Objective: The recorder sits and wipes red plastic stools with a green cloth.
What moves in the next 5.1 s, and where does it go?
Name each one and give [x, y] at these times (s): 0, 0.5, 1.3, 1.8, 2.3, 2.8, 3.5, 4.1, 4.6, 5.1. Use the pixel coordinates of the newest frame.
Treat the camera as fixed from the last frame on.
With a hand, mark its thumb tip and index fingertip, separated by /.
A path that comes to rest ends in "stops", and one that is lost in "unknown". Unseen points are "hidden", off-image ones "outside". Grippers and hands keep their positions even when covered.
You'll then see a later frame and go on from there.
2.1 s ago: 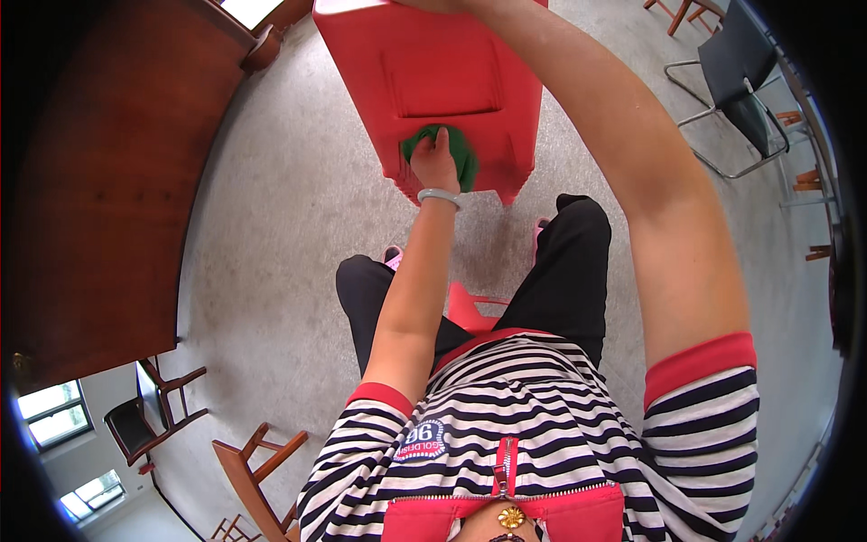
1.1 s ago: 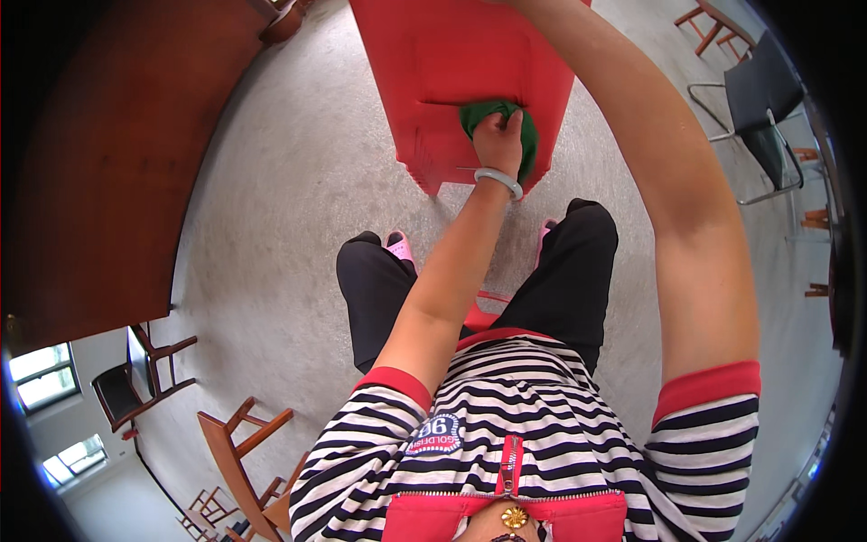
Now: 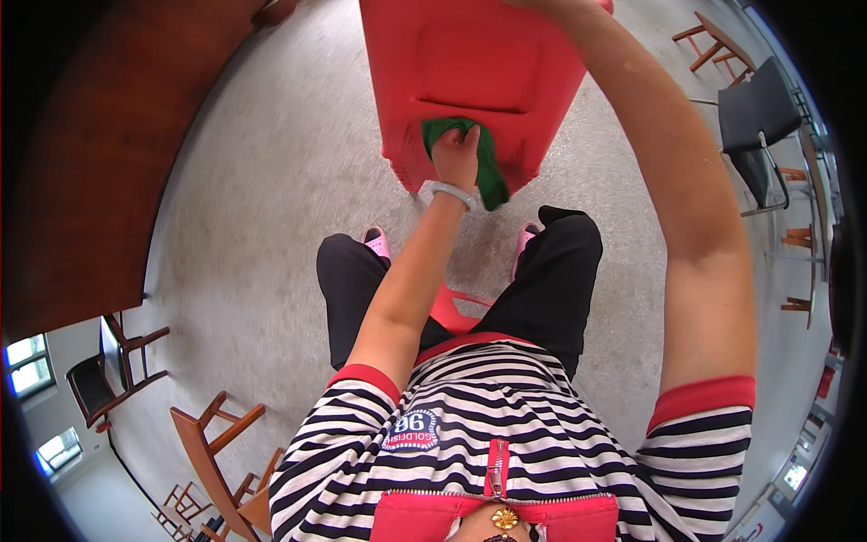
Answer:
green cloth: [469, 152] [499, 112] [494, 126] [459, 88] [463, 97] [513, 99] [501, 97] [457, 108] [502, 103] [452, 114]
left hand: [476, 130]/[471, 145] [514, 96]/[507, 112] [503, 97]/[495, 114] [461, 54]/[463, 71] [414, 46]/[421, 53] [504, 54]/[506, 68] [515, 68]/[516, 83] [436, 76]/[440, 85] [512, 79]/[515, 96] [419, 67]/[425, 72]

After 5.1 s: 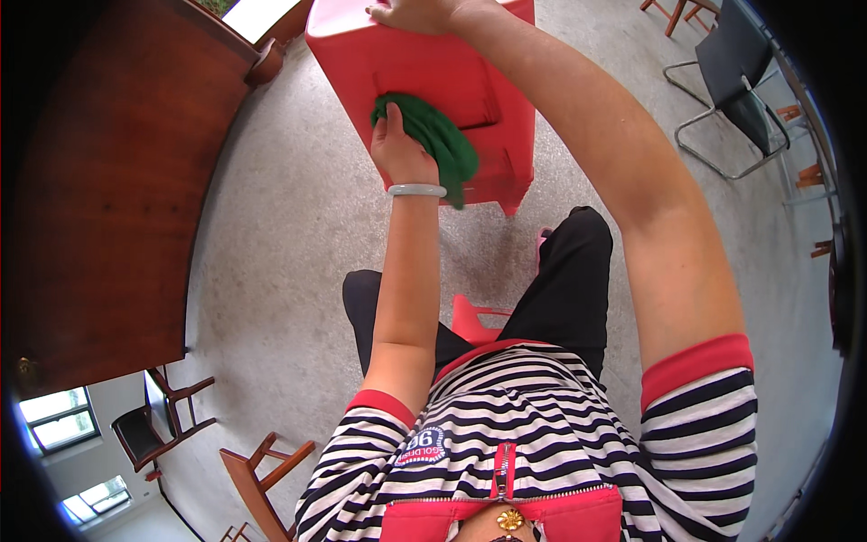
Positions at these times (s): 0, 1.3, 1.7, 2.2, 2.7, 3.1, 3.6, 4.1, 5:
green cloth: [429, 140] [462, 132] [462, 150] [477, 140] [463, 138] [487, 159] [478, 150] [436, 143] [418, 152]
left hand: [390, 104]/[396, 108] [450, 110]/[453, 111] [403, 118]/[409, 119] [471, 116]/[470, 117] [453, 129]/[458, 123] [404, 134]/[422, 127] [423, 129]/[439, 122] [440, 127]/[444, 123] [425, 128]/[430, 125]

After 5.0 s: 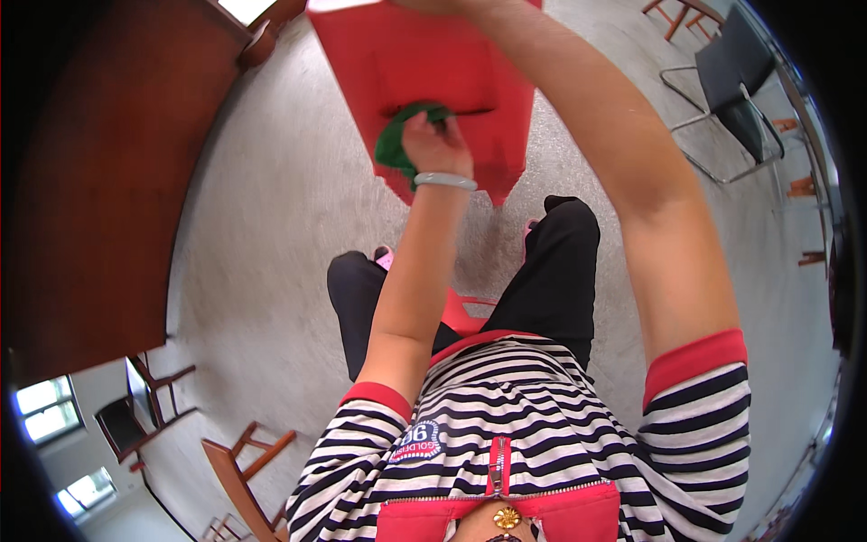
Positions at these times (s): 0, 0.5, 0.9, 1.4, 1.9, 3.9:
green cloth: [406, 135] [480, 134] [487, 200] [481, 221] [433, 223] [443, 87]
left hand: [415, 111]/[420, 109] [492, 120]/[491, 118] [493, 195]/[490, 191] [486, 220]/[485, 220] [437, 217]/[434, 220] [481, 72]/[473, 73]
right hand: outside outside outside [414, 4]/outside outside outside

